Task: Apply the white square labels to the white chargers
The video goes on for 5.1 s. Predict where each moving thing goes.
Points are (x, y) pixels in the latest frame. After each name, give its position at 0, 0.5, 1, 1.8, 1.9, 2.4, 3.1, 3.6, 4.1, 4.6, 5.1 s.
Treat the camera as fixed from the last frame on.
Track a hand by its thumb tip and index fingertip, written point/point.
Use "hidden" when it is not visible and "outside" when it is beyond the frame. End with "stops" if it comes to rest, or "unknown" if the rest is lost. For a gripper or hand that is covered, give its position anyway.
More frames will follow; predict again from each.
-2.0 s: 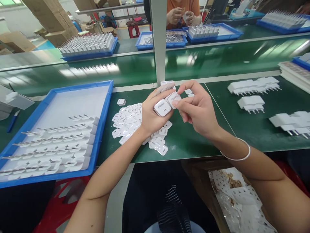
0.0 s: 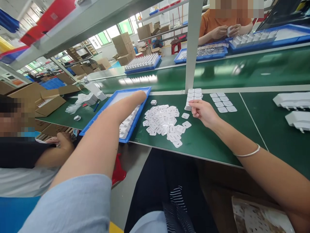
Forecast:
pair of white chargers: (299, 120) (299, 120) (303, 113) (183, 94) (180, 93) (173, 88) (187, 102) stops
white square label: hidden hidden hidden hidden hidden hidden (197, 93) (197, 94) (202, 90) (193, 96) (193, 96)
right hand: (188, 105)/(190, 104) (187, 102)/(189, 101) (286, 102)/outside (183, 104)/(189, 85) (182, 104)/(187, 88) (185, 95)/(194, 84) (198, 91)/(200, 91) (198, 96)/(199, 88) (201, 92)/(202, 85) (193, 97)/(193, 92) (194, 98)/(195, 86)

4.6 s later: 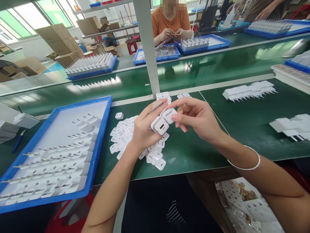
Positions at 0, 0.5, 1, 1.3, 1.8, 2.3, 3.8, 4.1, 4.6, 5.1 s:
pair of white chargers: (163, 121) (163, 121) (165, 123) (165, 124) (151, 113) (156, 115) (165, 123) (165, 124) (167, 125) (168, 126)
white square label: (170, 115) (170, 115) (170, 117) (170, 118) (154, 107) (163, 113) hidden hidden hidden hidden
white square label: hidden hidden hidden hidden hidden (176, 103) (165, 124) (166, 125) (167, 127) (169, 128)
left hand: (171, 123)/(173, 105) (172, 123)/(173, 106) (170, 123)/(175, 108) (172, 125)/(177, 109) (162, 120)/(167, 100) (170, 128)/(168, 109) (178, 127)/(177, 128) (177, 127)/(177, 128) (176, 128)/(178, 126) (175, 127)/(178, 125)
right hand: (170, 118)/(168, 110) (171, 118)/(168, 102) (170, 121)/(173, 105) (169, 122)/(173, 106) (170, 112)/(170, 105) (177, 101)/(174, 100) (167, 123)/(166, 120) (167, 124)/(165, 122) (168, 125)/(166, 124) (170, 129)/(171, 119)

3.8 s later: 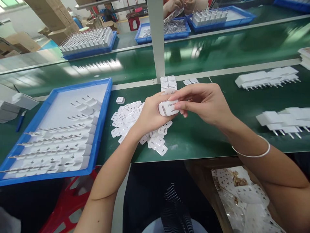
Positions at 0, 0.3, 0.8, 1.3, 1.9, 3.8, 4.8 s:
pair of white chargers: (168, 108) (169, 109) (170, 111) (172, 112) (175, 114) (70, 109) (70, 109)
pair of white chargers: (271, 120) (271, 120) (271, 120) (271, 120) (271, 120) (271, 120) (284, 119)
white square label: (170, 107) (171, 109) (172, 111) (173, 112) (170, 115) hidden hidden
left hand: (182, 113)/(182, 113) (181, 112)/(182, 113) (180, 114)/(182, 111) (179, 113)/(182, 110) (185, 122)/(187, 114) (77, 105)/(67, 102) unknown
right hand: (172, 106)/(171, 103) (172, 107)/(170, 105) (173, 109)/(171, 108) (174, 114)/(176, 102) (174, 109)/(180, 99) (171, 97)/(170, 93) (258, 115)/(290, 110)

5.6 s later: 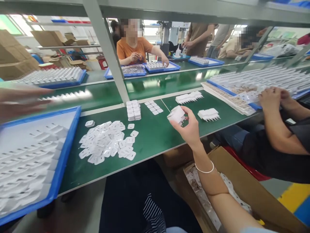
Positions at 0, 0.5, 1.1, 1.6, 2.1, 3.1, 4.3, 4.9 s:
pair of white chargers: (176, 115) (142, 115) (118, 111) (134, 125) (134, 125) (126, 117) stops
right hand: (171, 122)/(180, 108) (143, 126)/(150, 110) (128, 101)/(126, 94) (130, 111)/(134, 112) (137, 115)/(131, 113) (130, 113)/(131, 109) (129, 116)/(132, 110) (130, 116)/(133, 111)

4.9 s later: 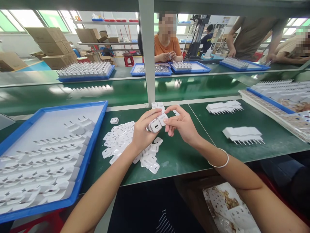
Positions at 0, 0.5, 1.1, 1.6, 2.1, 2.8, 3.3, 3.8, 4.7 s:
pair of white chargers: (158, 123) (158, 124) (157, 123) (161, 126) (165, 132) (164, 127) (162, 129) stops
white square label: (163, 120) (164, 120) (163, 119) (167, 124) (171, 132) (169, 127) hidden hidden hidden
white square label: hidden hidden hidden hidden (167, 119) (170, 110) (162, 129) stops
left hand: (163, 124)/(164, 114) (165, 127)/(166, 117) (168, 127)/(166, 116) (169, 134)/(170, 121) (171, 140)/(173, 129) (170, 135)/(170, 123) (171, 134)/(171, 126) (170, 134)/(171, 127) (171, 132)/(171, 129)
right hand: (164, 120)/(166, 115) (165, 121)/(167, 116) (165, 118)/(165, 115) (172, 106)/(168, 112) (167, 117)/(167, 120) (171, 112)/(170, 108) (163, 129)/(165, 129) (161, 129)/(163, 128) (160, 130)/(164, 131)

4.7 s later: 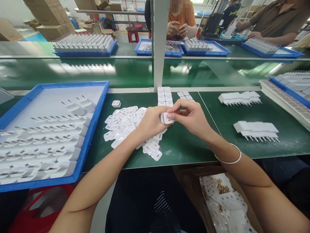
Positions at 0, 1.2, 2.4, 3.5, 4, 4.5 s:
pair of white chargers: (168, 118) (169, 114) (1, 94) hidden hidden hidden
left hand: (177, 120)/(177, 117) (170, 120)/(177, 108) (36, 88)/(28, 87) unknown
right hand: (166, 116)/(171, 118) (160, 123)/(166, 107) (162, 110)/(160, 112) (161, 116)/(158, 119) (161, 118)/(159, 119) (161, 119)/(159, 120)

